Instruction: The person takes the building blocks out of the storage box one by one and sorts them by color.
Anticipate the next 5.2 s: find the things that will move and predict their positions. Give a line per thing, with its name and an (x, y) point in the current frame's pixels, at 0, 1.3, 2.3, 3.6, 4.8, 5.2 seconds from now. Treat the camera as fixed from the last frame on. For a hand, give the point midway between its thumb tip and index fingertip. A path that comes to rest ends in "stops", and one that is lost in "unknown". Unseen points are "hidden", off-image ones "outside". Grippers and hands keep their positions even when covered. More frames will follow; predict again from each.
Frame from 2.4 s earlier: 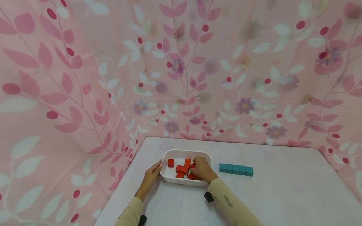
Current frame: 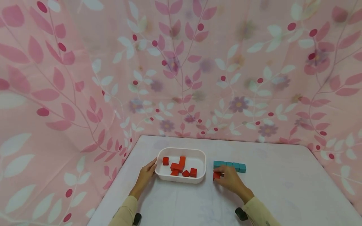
red cube block: (193, 173) (193, 173) (193, 171) (197, 162) (226, 177) (224, 181)
right hand: (212, 177) (205, 169) (188, 172) (191, 165) (221, 179) (221, 182)

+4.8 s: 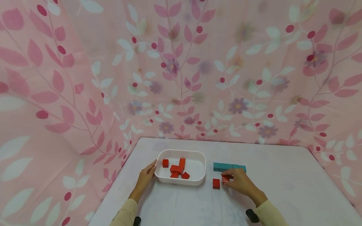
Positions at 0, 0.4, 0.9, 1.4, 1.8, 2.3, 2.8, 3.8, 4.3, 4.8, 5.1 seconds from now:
flat red rectangular block: (176, 169) (176, 169) (176, 169) (176, 169) (176, 169) (176, 169) (176, 169) (176, 168) (181, 165) (194, 162) (204, 164)
right hand: (221, 180) (221, 184) (218, 185) (218, 185) (212, 179) (189, 168) (176, 167) (176, 169) (180, 166) (193, 163) (204, 165)

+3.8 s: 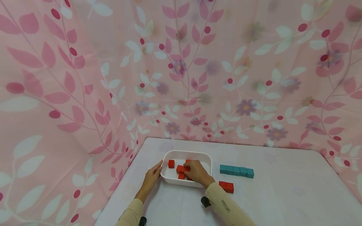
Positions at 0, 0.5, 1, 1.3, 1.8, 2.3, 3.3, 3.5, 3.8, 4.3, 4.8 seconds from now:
flat red rectangular block: (182, 169) (187, 166) (200, 163) (211, 166) (228, 172) (241, 182) (241, 190) stops
right hand: (182, 170) (186, 167) (199, 165) (210, 167) (229, 174) (242, 183) (241, 190) (241, 190) (240, 189) (229, 182) (206, 174)

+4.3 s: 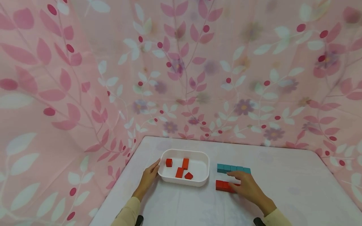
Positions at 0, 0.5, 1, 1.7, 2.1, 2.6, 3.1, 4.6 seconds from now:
small red block: (189, 176) (189, 176) (189, 176) (188, 175) (188, 174) (188, 173) (190, 168) (240, 177)
right hand: (226, 181) (203, 173) (192, 173) (185, 176) (183, 177) (183, 176) (185, 170) (236, 179)

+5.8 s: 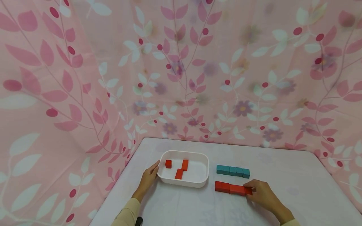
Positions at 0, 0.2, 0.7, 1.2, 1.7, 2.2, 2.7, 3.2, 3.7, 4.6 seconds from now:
flat red rectangular block: (179, 174) (179, 174) (179, 174) (179, 174) (179, 174) (179, 174) (179, 174) (179, 174) (179, 173) (192, 169)
right hand: (243, 193) (243, 194) (244, 194) (241, 191) (222, 179) (193, 174) (177, 174) (173, 174) (173, 175) (188, 171)

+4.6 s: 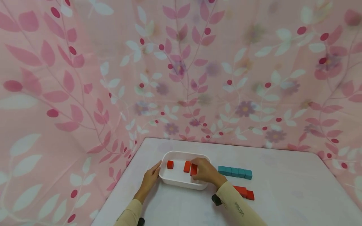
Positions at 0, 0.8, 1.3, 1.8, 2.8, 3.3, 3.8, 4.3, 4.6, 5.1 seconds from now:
flat red rectangular block: (194, 170) (223, 177) (222, 193) (221, 202) (220, 206) (219, 210) stops
right hand: (189, 172) (218, 177) (217, 194) (215, 205) (213, 208) (208, 197) (196, 176) (187, 170) stops

